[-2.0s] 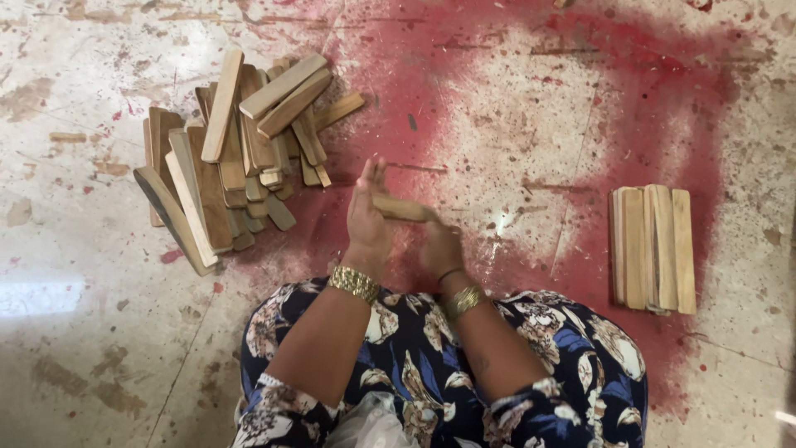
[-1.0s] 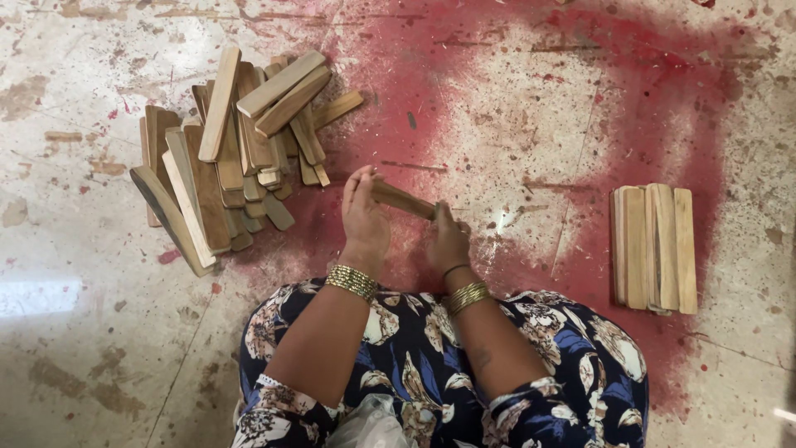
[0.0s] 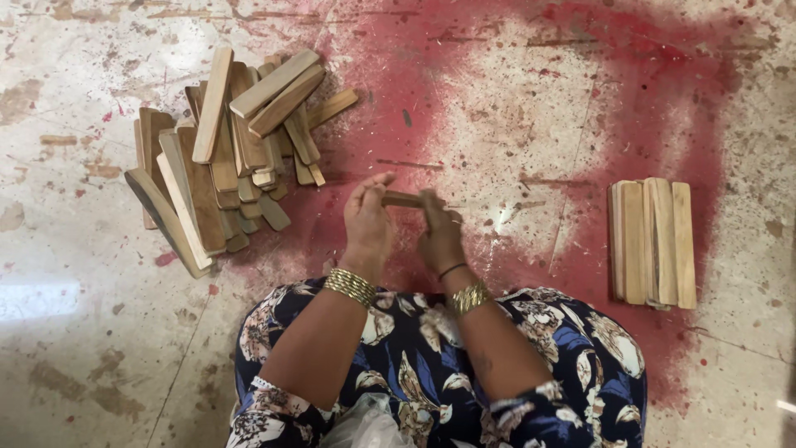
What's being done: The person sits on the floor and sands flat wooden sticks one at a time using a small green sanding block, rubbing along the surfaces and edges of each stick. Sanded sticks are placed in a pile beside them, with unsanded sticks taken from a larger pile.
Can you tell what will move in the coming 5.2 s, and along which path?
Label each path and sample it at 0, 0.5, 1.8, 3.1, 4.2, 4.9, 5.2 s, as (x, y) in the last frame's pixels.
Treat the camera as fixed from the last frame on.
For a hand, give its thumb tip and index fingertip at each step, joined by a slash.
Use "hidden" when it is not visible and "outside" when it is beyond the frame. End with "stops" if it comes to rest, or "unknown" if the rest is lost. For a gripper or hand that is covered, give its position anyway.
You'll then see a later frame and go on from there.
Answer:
flat wooden stick: (407, 200) (405, 204) (407, 202) (404, 202) (374, 193) (347, 173) (363, 180)
small green sanding block: (425, 199) (416, 199) (402, 198) (439, 218) (439, 209) (428, 208) (432, 208)
left hand: (379, 184)/(385, 175) (377, 184)/(388, 173) (378, 184)/(395, 170) (362, 176)/(373, 179) (300, 165)/(323, 171) (340, 164)/(367, 162) (354, 173)/(381, 176)
right hand: (429, 221)/(422, 188) (426, 219)/(414, 186) (414, 221)/(407, 184) (425, 237)/(416, 203) (432, 226)/(447, 188) (419, 216)/(417, 185) (435, 205)/(420, 183)

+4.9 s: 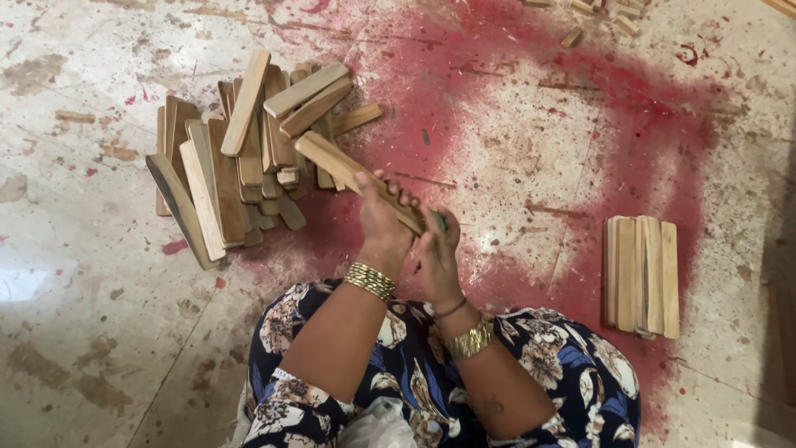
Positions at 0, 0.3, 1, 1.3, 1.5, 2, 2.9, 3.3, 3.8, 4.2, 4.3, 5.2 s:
flat wooden stick: (362, 183) (376, 192) (373, 197) (393, 206) (393, 209) (394, 232) (381, 217) (385, 219) (391, 217) (407, 216) (427, 216) (466, 257)
small green sanding block: (439, 224) (440, 224) (431, 235) (452, 234) (467, 234) (484, 239) (439, 246) (426, 253) (420, 257) (435, 242) (429, 250) (478, 233)
left hand: (357, 174)/(382, 174) (368, 183)/(394, 189) (367, 187)/(391, 193) (382, 191)/(405, 203) (378, 189)/(406, 202) (378, 217)/(399, 227) (369, 212)/(398, 220) (382, 215)/(406, 225) (386, 215)/(401, 210) (401, 211)/(424, 221) (417, 218)/(438, 228) (462, 243)/(473, 263)
right hand: (431, 230)/(429, 201) (444, 222)/(429, 201) (435, 242)/(428, 218) (459, 219)/(445, 220) (474, 220)/(457, 219) (489, 224)/(476, 211) (446, 238)/(443, 227) (435, 247)/(429, 234) (439, 247)/(435, 234) (447, 247)/(445, 227) (430, 254)/(442, 219) (484, 228)/(502, 206)

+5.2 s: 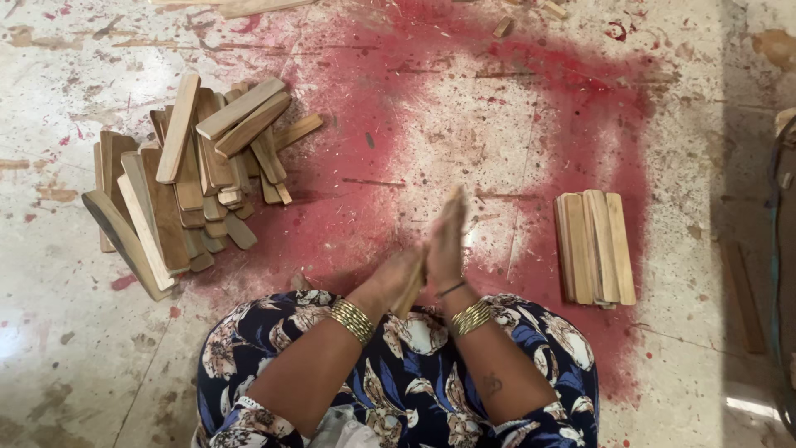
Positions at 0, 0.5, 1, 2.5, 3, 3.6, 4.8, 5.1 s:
flat wooden stick: (428, 253) (430, 271) (403, 230) (382, 230) (372, 229) (374, 229) (373, 218) (369, 218)
small green sanding block: (439, 228) (463, 217) (433, 233) hidden hidden hidden hidden hidden
left hand: (421, 240)/(436, 258) (429, 262)/(437, 283) (386, 210)/(384, 215) (359, 206)/(374, 203) (340, 200)/(346, 202) (337, 201)/(340, 197) (338, 198)/(336, 197) (331, 197)/(330, 198)
right hand: (440, 222)/(457, 198) (449, 212)/(465, 202) (432, 228)/(444, 216) (389, 242)/(389, 211) (390, 248)/(382, 219) (385, 246)/(384, 218) (391, 238)/(389, 210) (392, 227)/(389, 201)

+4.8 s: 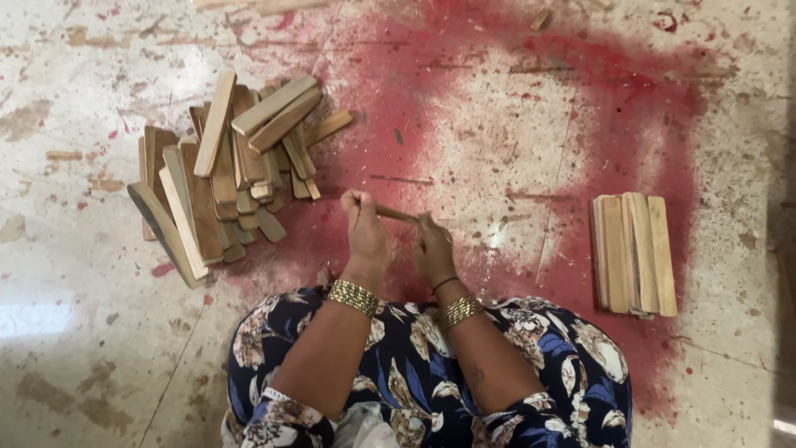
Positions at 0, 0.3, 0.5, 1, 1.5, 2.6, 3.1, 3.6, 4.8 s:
flat wooden stick: (399, 215) (395, 216) (398, 213) (399, 215) (362, 211) (350, 202) (347, 207) (351, 206) (363, 202)
left hand: (366, 194)/(363, 194) (358, 193)/(358, 194) (362, 188)/(360, 190) (378, 196)/(364, 191) (328, 184)/(330, 185) (349, 199)/(383, 205) (347, 201)/(353, 191) (352, 204)/(362, 194) (369, 198)/(373, 200)
right hand: (417, 236)/(416, 207) (419, 225)/(416, 198) (417, 233)/(414, 225) (413, 238)/(410, 215) (418, 240)/(421, 210) (407, 231)/(402, 212) (407, 228)/(402, 210) (415, 223)/(402, 211) (418, 226)/(411, 207)

